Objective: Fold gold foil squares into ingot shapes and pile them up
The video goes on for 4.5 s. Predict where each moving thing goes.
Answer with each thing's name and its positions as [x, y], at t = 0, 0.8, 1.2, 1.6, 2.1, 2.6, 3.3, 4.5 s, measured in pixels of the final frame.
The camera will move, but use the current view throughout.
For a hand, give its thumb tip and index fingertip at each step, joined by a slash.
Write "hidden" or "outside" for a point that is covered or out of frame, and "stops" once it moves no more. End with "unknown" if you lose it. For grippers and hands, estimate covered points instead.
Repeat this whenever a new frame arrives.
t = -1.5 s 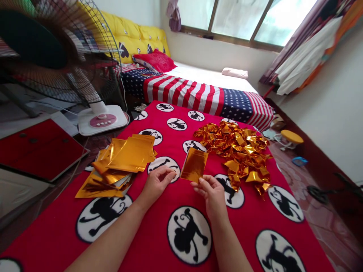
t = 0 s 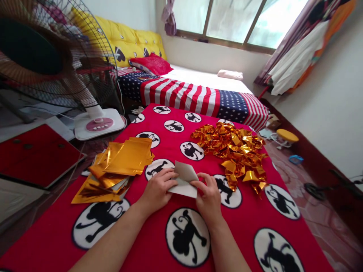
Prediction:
left hand: [169, 189]/[180, 185] [177, 184]/[179, 185] [175, 180]/[172, 183] [176, 183]/[175, 184] [172, 188]/[171, 190] [173, 187]/[172, 188] [170, 185]/[170, 187] [168, 185]/[167, 182]
right hand: [201, 190]/[190, 184] [196, 188]/[192, 191] [196, 187]/[198, 192] [196, 191]/[195, 192] [197, 191]/[195, 194] [196, 193]/[197, 192] [197, 194]/[197, 199] [196, 194]/[195, 197]

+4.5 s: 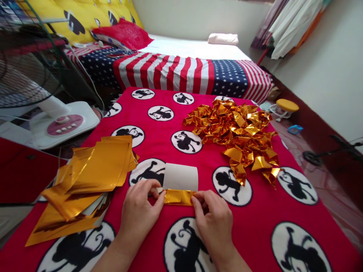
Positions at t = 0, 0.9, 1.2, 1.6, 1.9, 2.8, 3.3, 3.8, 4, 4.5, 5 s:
gold foil sheet with white backing: [181, 184] [181, 185] [181, 185] [182, 186] [183, 185] [180, 185] [182, 184] [184, 185] [185, 179] [187, 170] [186, 169]
left hand: [160, 192]/[159, 189] [173, 195]/[166, 193] [177, 195]/[165, 192] [169, 192]/[165, 192] [168, 191]/[165, 192] outside/[223, 209] [185, 235]/[183, 191] [174, 219]/[178, 188] [182, 216]/[182, 183] [186, 204]/[185, 174] [200, 207]/[214, 183]
right hand: [198, 198]/[196, 201] [200, 198]/[197, 200] [200, 200]/[197, 200] [151, 230]/[169, 188] [144, 233]/[172, 186] [186, 219]/[183, 194] [186, 222]/[189, 192] [150, 239]/[168, 194] [169, 224]/[183, 186] [181, 199]/[194, 172] [191, 195]/[193, 173]

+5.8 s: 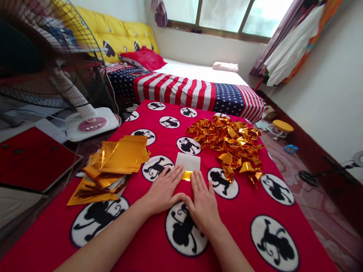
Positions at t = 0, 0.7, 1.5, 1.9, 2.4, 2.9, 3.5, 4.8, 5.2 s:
gold foil sheet with white backing: [187, 167] [187, 167] [180, 181] [181, 180] [183, 179] [183, 174] [184, 177] stops
left hand: [185, 195]/[187, 172] [176, 178]/[180, 174] [174, 165]/[176, 164] [179, 178]/[182, 167] [179, 175]/[182, 169] [180, 173]/[181, 175] [179, 172]/[179, 167] [178, 172]/[177, 170] [177, 171]/[177, 169]
right hand: [181, 194]/[190, 174] [198, 182]/[197, 185] [192, 173]/[193, 164] [189, 177]/[190, 168] [189, 176]/[189, 171] [192, 174]/[192, 174] [192, 174]/[197, 169] stops

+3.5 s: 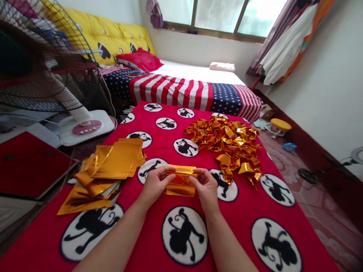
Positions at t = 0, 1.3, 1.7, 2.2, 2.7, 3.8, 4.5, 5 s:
gold foil sheet with white backing: [181, 181] [182, 182] [182, 182] [182, 181] [182, 181] [181, 184] [180, 187] [180, 189]
left hand: [176, 175]/[176, 170] [174, 175]/[174, 173] [174, 174]/[173, 173] [174, 175]/[174, 173] [174, 175]/[174, 173] [172, 174]/[173, 177] [176, 175]/[174, 176] [178, 178]/[177, 178]
right hand: [190, 177]/[194, 172] [191, 176]/[195, 172] [192, 176]/[195, 172] [193, 176]/[197, 172] [193, 176]/[197, 175] [193, 176]/[194, 179] stops

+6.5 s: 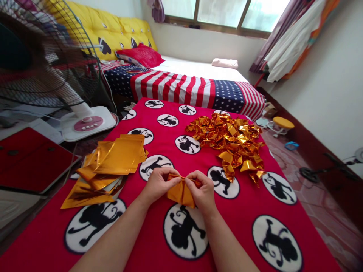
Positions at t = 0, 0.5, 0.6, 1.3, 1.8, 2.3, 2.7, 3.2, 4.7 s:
gold foil sheet with white backing: [182, 193] [181, 195] [181, 195] [181, 195] [189, 187] [182, 193] [178, 186] [180, 189] [179, 184]
left hand: [181, 178]/[180, 179] [180, 181]/[181, 184] [180, 181]/[181, 183] [176, 180]/[177, 183] [164, 167]/[163, 169] [183, 177]/[181, 181] [174, 173]/[173, 177] [181, 176]/[180, 180] [177, 175]/[173, 171]
right hand: [187, 179]/[187, 183] [185, 182]/[185, 186] [185, 182]/[185, 186] [185, 182]/[186, 186] [195, 176]/[196, 180] [186, 180]/[186, 183] [194, 178]/[195, 182] [184, 179]/[184, 180] [189, 178]/[195, 172]

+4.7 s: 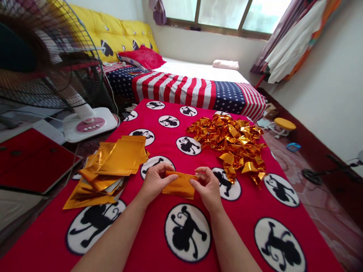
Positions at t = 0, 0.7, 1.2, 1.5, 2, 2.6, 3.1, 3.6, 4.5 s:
gold foil sheet with white backing: [180, 185] [180, 187] [182, 184] [183, 185] [181, 187] [180, 186] [181, 196] [182, 193] [183, 191]
left hand: [179, 176]/[174, 172] [176, 179]/[175, 164] [170, 173]/[170, 162] [177, 177]/[175, 177] [177, 177]/[176, 179] [175, 172]/[173, 176] [180, 180]/[181, 183] [174, 180]/[177, 182] [181, 178]/[181, 181]
right hand: [191, 180]/[196, 173] [189, 181]/[195, 175] [194, 178]/[200, 172] [193, 179]/[198, 172] [189, 180]/[193, 172] [193, 178]/[196, 171] [186, 181]/[187, 183] [191, 180]/[190, 183] [190, 179]/[191, 181]

